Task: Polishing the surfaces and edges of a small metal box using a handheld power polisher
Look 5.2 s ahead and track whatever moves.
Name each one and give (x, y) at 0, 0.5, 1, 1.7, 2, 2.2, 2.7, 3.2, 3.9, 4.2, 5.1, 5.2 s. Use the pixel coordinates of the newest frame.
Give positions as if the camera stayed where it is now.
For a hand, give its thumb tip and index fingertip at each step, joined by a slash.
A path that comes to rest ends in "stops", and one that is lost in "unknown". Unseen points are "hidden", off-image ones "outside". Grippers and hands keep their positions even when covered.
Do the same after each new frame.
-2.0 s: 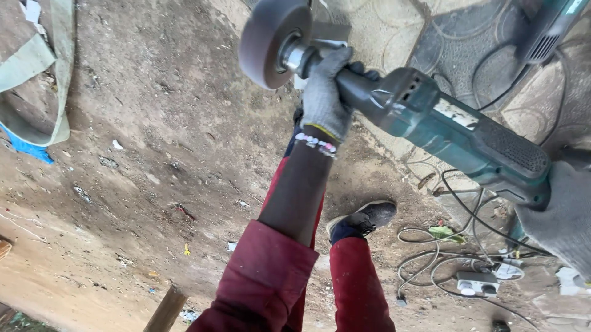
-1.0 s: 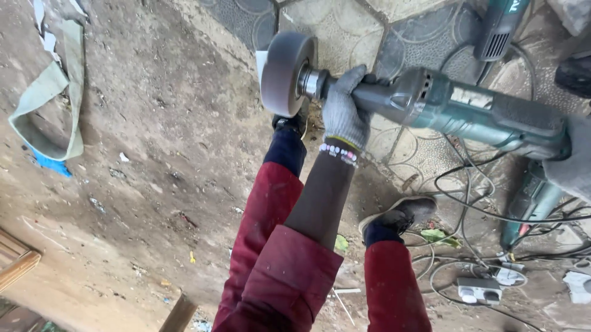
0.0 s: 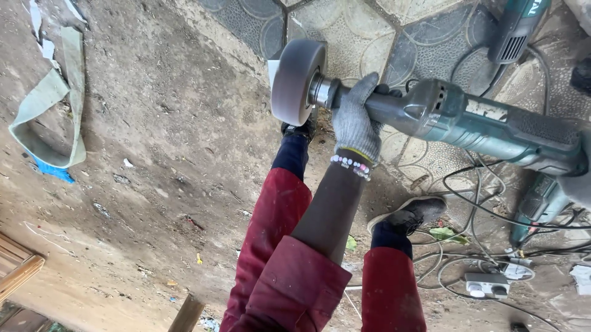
green power polisher with grey abrasive wheel: (432, 111) (430, 125) (450, 126) (398, 180) (402, 160) (401, 142) (407, 137) (403, 144) (388, 160) (385, 165) (399, 163) (402, 157)
left hand: (375, 78)/(365, 85) (371, 94)/(362, 96) (399, 87)/(388, 97) (353, 149)/(344, 149) (353, 124)/(341, 124) (354, 105)/(344, 108) (357, 100)/(348, 103) (356, 104)/(344, 106) (342, 122)/(332, 124) (342, 125)/(331, 127) (359, 118)/(334, 132) (359, 113)/(348, 116)
right hand: (563, 182)/(551, 141) (555, 186)/(553, 150) (526, 184)/(540, 166) (511, 244)/(514, 251) (516, 231)/(519, 236) (517, 218)/(520, 219) (533, 211)/(527, 206) (524, 220)/(520, 217) (497, 233)/(496, 237) (486, 237)/(485, 245) (498, 240)/(501, 247) (504, 240)/(504, 235)

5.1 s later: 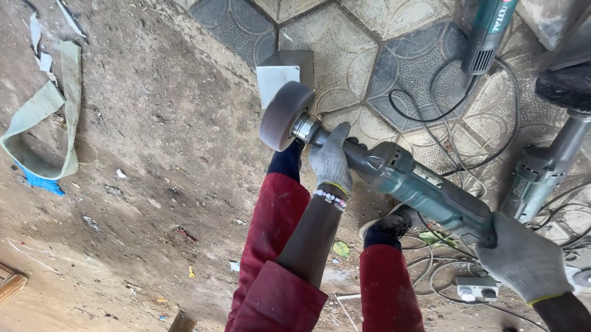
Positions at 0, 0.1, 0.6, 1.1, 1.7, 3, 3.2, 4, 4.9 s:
green power polisher with grey abrasive wheel: (386, 167) (388, 161) (390, 118) (334, 169) (298, 168) (288, 187) (276, 171) (273, 188) (300, 177)
small shiny metal box: (284, 76) (284, 76) (284, 76) (284, 76) (284, 76) (284, 76) (284, 76) (278, 82) (295, 70)
left hand: (347, 125)/(325, 139) (347, 120)/(337, 123) (353, 56)/(344, 59) (317, 123)/(306, 116) (286, 122)/(276, 119) (267, 141)/(264, 140) (257, 128)/(253, 126) (256, 167)/(249, 165) (259, 151)/(252, 160)
right hand: (480, 238)/(483, 244) (485, 237)/(485, 233) (466, 217)/(470, 213) (388, 262)/(390, 254) (328, 254)/(334, 243) (372, 138)/(358, 150) (333, 82)/(320, 106) (291, 90)/(305, 94) (370, 235)/(382, 190)

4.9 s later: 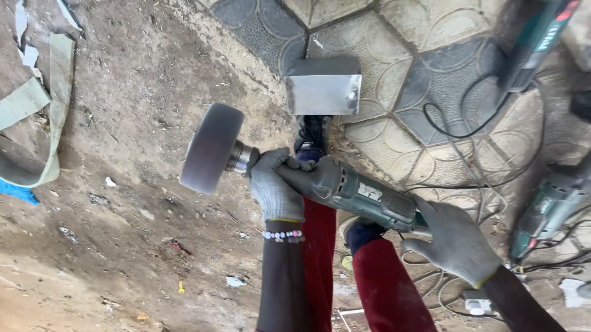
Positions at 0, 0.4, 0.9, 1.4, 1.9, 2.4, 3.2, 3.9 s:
green power polisher with grey abrasive wheel: (328, 182) (351, 187) (376, 152) (396, 94) (392, 109) (403, 81) (409, 78) (403, 104)
left hand: (288, 152)/(282, 162) (294, 143)/(285, 151) (329, 123)/(319, 124) (346, 66)/(337, 69) (344, 82)/(335, 84) (352, 47)/(347, 53) (356, 43)/(352, 48) (353, 72)/(348, 77)
right hand: (399, 244)/(410, 197) (443, 249)/(447, 229) (486, 215)/(498, 217) (510, 154)/(516, 146) (515, 166)/(506, 161) (517, 146)/(519, 138) (518, 147)/(517, 129) (515, 164)/(518, 163)

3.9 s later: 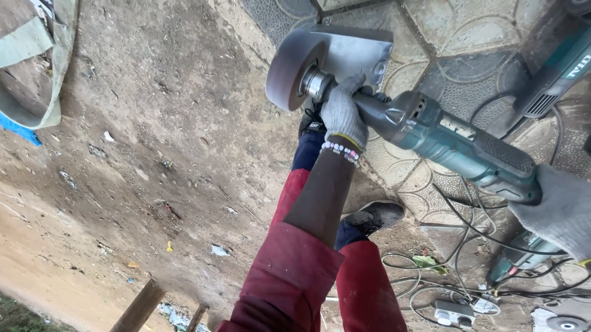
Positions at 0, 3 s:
green power polisher with grey abrasive wheel: (409, 121) (538, 126)
left hand: (363, 79)/(357, 83) (478, 78)/(469, 82)

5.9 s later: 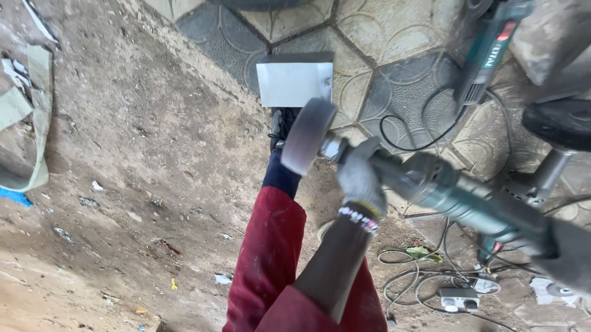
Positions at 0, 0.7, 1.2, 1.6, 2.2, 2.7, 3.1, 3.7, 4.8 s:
green power polisher with grey abrasive wheel: (427, 179) (348, 211) (348, 203) (334, 191) (319, 171) (308, 169) (301, 164) (310, 159) (342, 213)
small shiny metal box: (295, 80) (295, 80) (295, 80) (295, 80) (290, 82) (306, 63) (307, 43) (311, 47) (297, 38)
left hand: (381, 139)/(372, 142) (294, 171)/(297, 166) (280, 169)/(313, 162) (302, 159)/(298, 165) (284, 142)/(282, 153) (282, 139)/(283, 147) (274, 135)/(271, 146) (276, 131)/(278, 144) (274, 175)/(268, 183)
right hand: (522, 273)/(514, 247) (439, 194)/(445, 201) (359, 119)/(374, 108) (360, 49)/(358, 61) (319, 82)/(339, 57) (341, 71)/(367, 22) (365, 44)/(404, 17) (337, 68)/(357, 35) (468, 290)/(466, 247)

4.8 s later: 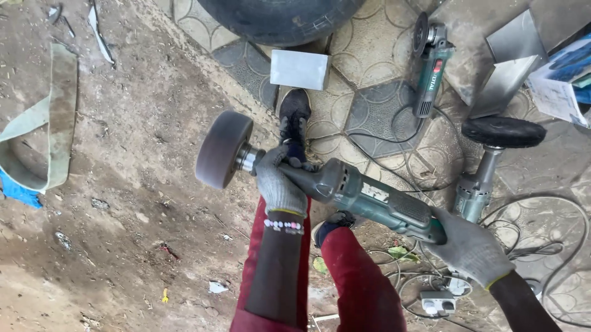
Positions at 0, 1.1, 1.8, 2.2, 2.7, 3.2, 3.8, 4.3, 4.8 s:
green power polisher with grey abrasive wheel: (332, 182) (335, 173) (309, 179) (308, 174) (313, 178) (306, 185) (300, 178) (324, 198) (319, 167)
small shiny metal box: (300, 68) (300, 68) (316, 70) (315, 92) (311, 93) (310, 86) (300, 79) stops
left hand: (286, 149)/(281, 154) (294, 143)/(291, 151) (282, 165)/(278, 175) (280, 159)/(279, 171) (285, 164)/(286, 174) (287, 171)/(283, 179) (277, 162)/(271, 169) (285, 161)/(276, 160) (305, 133)/(305, 135)
right hand: (424, 243)/(424, 215) (397, 139)/(402, 112) (329, 95)/(344, 59) (330, 96)/(336, 111) (329, 104)/(325, 111) (292, 102)/(338, 74) (313, 81)/(337, 64) (380, 250)/(389, 237) (355, 238)/(363, 234)

